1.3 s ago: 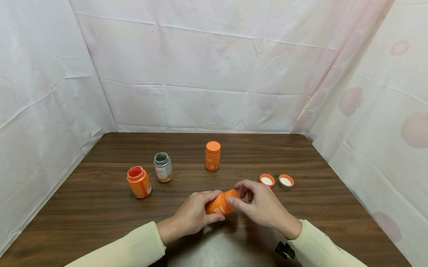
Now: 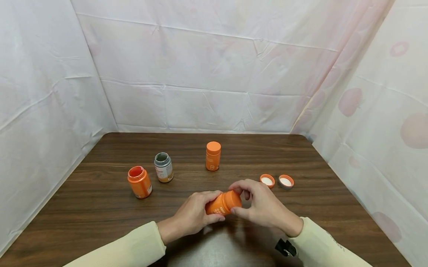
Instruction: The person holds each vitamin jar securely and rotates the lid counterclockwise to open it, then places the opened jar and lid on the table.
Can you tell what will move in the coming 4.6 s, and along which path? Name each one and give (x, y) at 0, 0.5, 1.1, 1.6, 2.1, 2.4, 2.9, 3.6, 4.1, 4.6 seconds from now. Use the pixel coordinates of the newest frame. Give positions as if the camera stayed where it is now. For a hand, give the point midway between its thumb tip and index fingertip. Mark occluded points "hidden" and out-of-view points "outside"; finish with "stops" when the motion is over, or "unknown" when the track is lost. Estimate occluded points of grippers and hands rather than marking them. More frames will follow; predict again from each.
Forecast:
orange jar lid: (233, 200) (233, 199) (232, 199) (233, 200) (236, 200) (239, 199) (245, 196) (248, 193) (250, 193) (256, 191)
right hand: (230, 203) (229, 200) (229, 202) (231, 204) (234, 205) (238, 204) (245, 200) (247, 196) (249, 197) (257, 196)

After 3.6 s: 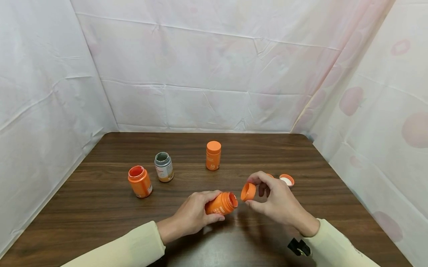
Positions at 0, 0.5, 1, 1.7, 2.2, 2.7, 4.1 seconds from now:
orange vitamin jar: (221, 204) (221, 204) (219, 203) (213, 196) (210, 193) (207, 190) (204, 189)
orange jar lid: (248, 193) (250, 193) (256, 191) (266, 188) (276, 186) (282, 188) (293, 196)
left hand: (224, 208) (224, 209) (224, 208) (217, 199) (213, 196) (210, 194) (207, 193)
right hand: (247, 196) (249, 196) (258, 195) (268, 191) (277, 188) (284, 190) (296, 199)

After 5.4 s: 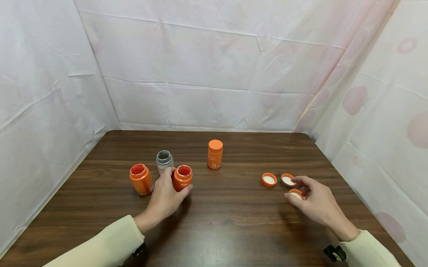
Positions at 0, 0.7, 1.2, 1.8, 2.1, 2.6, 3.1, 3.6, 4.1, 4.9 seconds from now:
orange vitamin jar: (182, 179) (172, 177) (168, 179) stops
left hand: (183, 180) (172, 178) (167, 179) (168, 177) (172, 173) (186, 165) (202, 165) (208, 165) (210, 161) (211, 155)
right hand: (288, 189) (266, 197) (261, 200) (263, 200) (263, 200) (262, 200) (258, 201) (257, 202) stops

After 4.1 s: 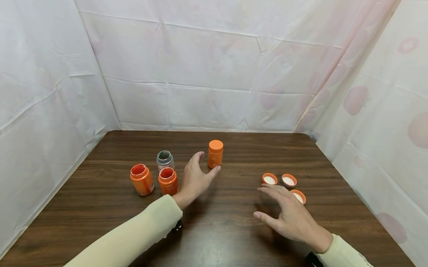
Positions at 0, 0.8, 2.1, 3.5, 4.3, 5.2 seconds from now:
orange vitamin jar: (215, 158) (215, 158) (215, 157) (216, 166) (216, 176) (217, 187)
orange jar lid: (216, 145) (216, 145) (216, 145) (218, 153) (221, 165) (226, 179)
left hand: (211, 161) (211, 155) (215, 152) (217, 160) (219, 173) (221, 187)
right hand: (256, 203) (255, 203) (254, 203) (253, 200) (250, 199) (244, 197)

